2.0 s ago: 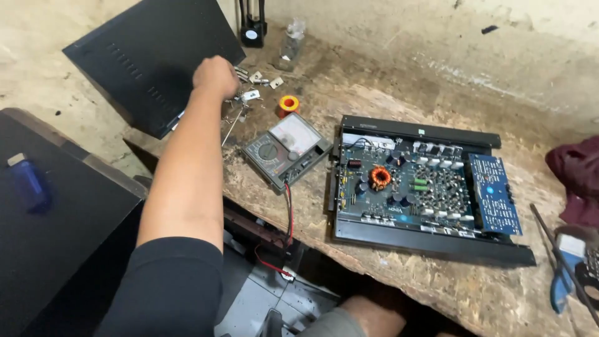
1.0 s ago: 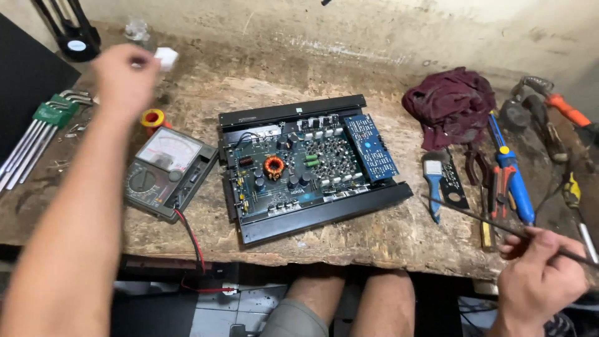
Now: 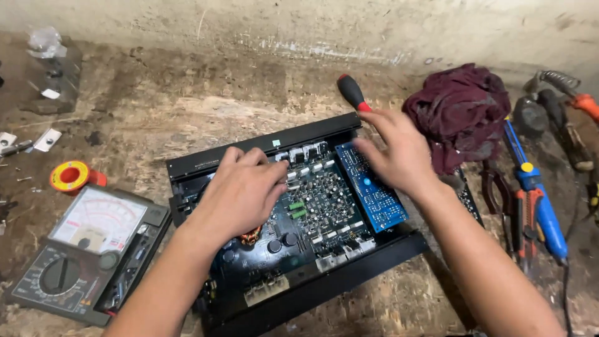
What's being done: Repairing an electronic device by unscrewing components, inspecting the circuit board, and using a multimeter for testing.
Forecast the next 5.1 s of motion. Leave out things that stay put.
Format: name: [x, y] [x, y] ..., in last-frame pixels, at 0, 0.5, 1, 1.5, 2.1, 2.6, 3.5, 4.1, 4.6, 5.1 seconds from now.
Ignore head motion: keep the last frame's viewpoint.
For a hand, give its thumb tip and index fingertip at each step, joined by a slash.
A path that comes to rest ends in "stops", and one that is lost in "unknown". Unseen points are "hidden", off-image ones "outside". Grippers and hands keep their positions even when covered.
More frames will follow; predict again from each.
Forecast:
long screwdriver with red and black handle: [376, 129] [376, 129] [376, 129] [376, 129] [376, 129] [376, 129] [376, 129] [413, 80] outside [486, 293]
small metal clamp plate: [282, 159] [284, 157] [283, 156] [287, 176] [263, 149] [261, 149] [274, 154] [271, 158] [266, 166] [268, 158]
left hand: [282, 187]/[278, 188] [282, 181]/[276, 183] [282, 179]/[278, 184] [278, 181]/[273, 179] [258, 159]/[250, 156] [257, 158]/[250, 157] [263, 161]/[259, 161] [260, 163]/[253, 161] [262, 165]/[261, 162] [264, 165]/[262, 166]
right hand: [358, 142]/[359, 117] [304, 160]/[303, 120] [302, 159]/[304, 124] [308, 156]/[315, 110] [302, 166]/[293, 120] [295, 163]/[288, 123] [454, 205]/[453, 196] [443, 195]/[434, 192] [443, 233]/[453, 223] [344, 215]/[354, 216]

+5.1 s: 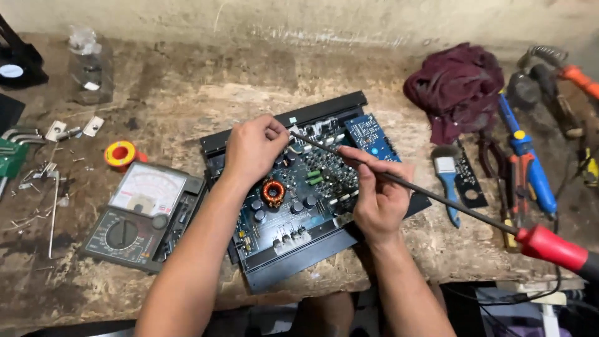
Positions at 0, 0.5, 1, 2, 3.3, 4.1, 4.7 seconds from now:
long screwdriver with red and black handle: [482, 218] [474, 199] [454, 96] [395, 60] [396, 79] [404, 41] [386, 39]
small metal clamp plate: [291, 132] [293, 136] [309, 133] stops
left hand: [287, 139]/[285, 140] [290, 141]/[291, 142] [305, 135]/[300, 137] [296, 140]/[293, 139] stops
right hand: [363, 167]/[372, 167] [364, 162]/[367, 157] [368, 128]/[368, 121] [339, 116]/[339, 112] [340, 120]/[335, 117] [333, 108]/[333, 110] [323, 100]/[325, 103]

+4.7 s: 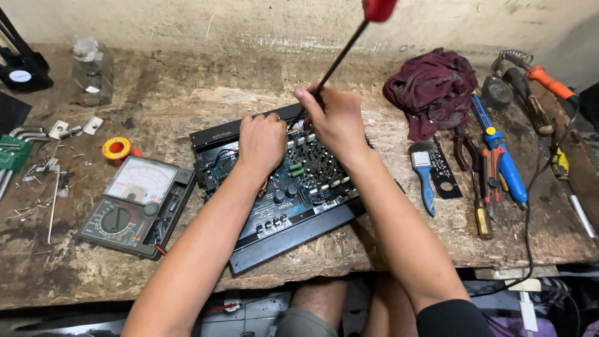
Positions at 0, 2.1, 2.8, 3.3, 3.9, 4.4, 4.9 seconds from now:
long screwdriver with red and black handle: [356, 37] [379, 41] [586, 171] [400, 107] [379, 103] stops
small metal clamp plate: [93, 124] hidden hidden [316, 137] [312, 125] stops
left hand: [284, 132]/[280, 135] [98, 76]/[104, 70] [82, 115]/[76, 118] [311, 155]/[309, 150] [312, 152]/[305, 151] stops
right hand: [299, 90]/[303, 94] outside [523, 144]/[447, 131] [407, 131]/[408, 126] [330, 132]/[323, 119] [329, 134]/[320, 123] [325, 129]/[319, 119]

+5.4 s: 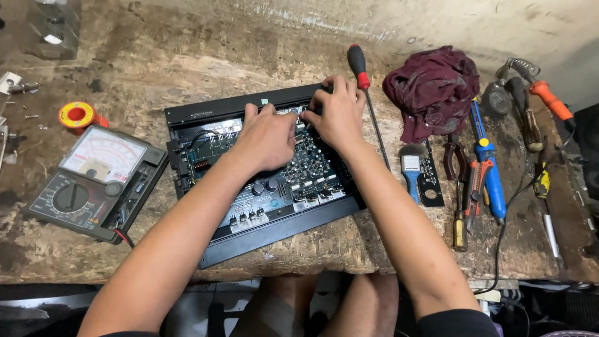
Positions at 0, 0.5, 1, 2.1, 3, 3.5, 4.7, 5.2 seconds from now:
long screwdriver with red and black handle: [369, 102] [369, 102] [371, 109] hidden [561, 147] outside outside outside
small metal clamp plate: [296, 114] hidden hidden hidden hidden [334, 127] [320, 104] [319, 108]
left hand: [293, 143]/[287, 141] [295, 146]/[290, 144] [237, 233]/[233, 229] [248, 230]/[241, 224] [255, 205]/[248, 206] [332, 133]/[326, 134] [315, 109]/[313, 108] [312, 113]/[311, 112]
right hand: [305, 117]/[316, 111] [334, 96]/[359, 80] [387, 175]/[397, 170] [408, 173]/[406, 170] [523, 170]/[504, 159] [576, 175]/[550, 169] [484, 129]/[470, 122] [472, 126]/[462, 118]

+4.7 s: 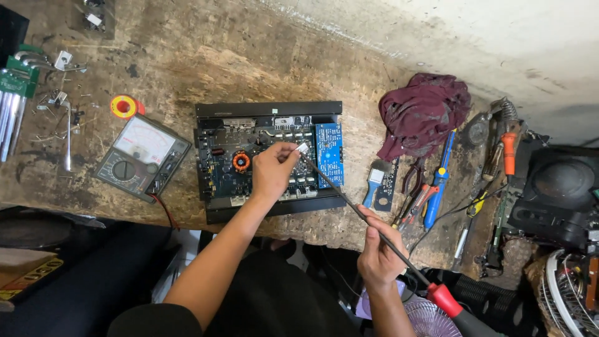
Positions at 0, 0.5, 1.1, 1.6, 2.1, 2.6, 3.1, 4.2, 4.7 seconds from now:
long screwdriver with red and black handle: [416, 272] [413, 264] [401, 262] [389, 227] [382, 220] [380, 215] [387, 197] [371, 165] [367, 163]
small metal clamp plate: [302, 148] [302, 147] [297, 146] [310, 126] [309, 123] [305, 118] [304, 118] [304, 122] hidden
left hand: [297, 153]/[297, 148] [295, 152]/[296, 147] [293, 152]/[294, 146] [305, 127]/[304, 126] [305, 123]/[303, 124] [300, 122]/[295, 125] [298, 121]/[294, 123] [297, 120]/[291, 125] [319, 135]/[319, 128]
right hand: [371, 229]/[369, 220] [368, 223]/[367, 214] [358, 220]/[352, 212] [352, 181]/[349, 172] [346, 170]/[341, 163] [343, 166]/[337, 158] [341, 152]/[334, 143] [328, 139]/[334, 138] [324, 160]/[343, 139]

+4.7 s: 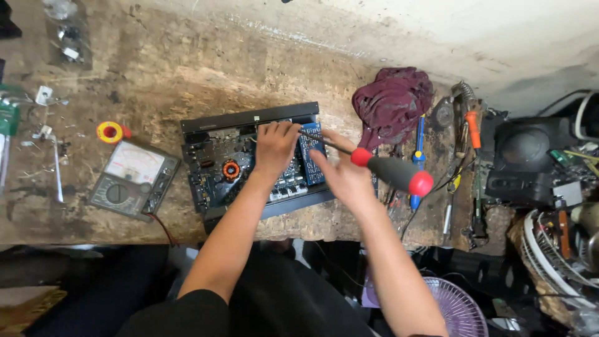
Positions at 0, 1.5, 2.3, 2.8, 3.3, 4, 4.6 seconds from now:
long screwdriver with red and black handle: [346, 152] [365, 152] [362, 148] [420, 197] [342, 123] stops
small screwdriver with amber handle: [385, 210] [385, 210] [385, 210] [385, 210] [386, 212] [322, 134] [310, 127]
left hand: [299, 133]/[299, 127] [282, 132]/[280, 135] [282, 131]/[279, 134] [279, 134]/[278, 131] [278, 130]/[276, 128] [283, 130]/[283, 132] [285, 131]/[283, 132]
right hand: [307, 151]/[321, 130] [406, 155]/[428, 145] [393, 166]/[400, 134] [406, 232]/[422, 223] [381, 218]/[393, 206] [324, 141]/[326, 134] [311, 131]/[314, 135]

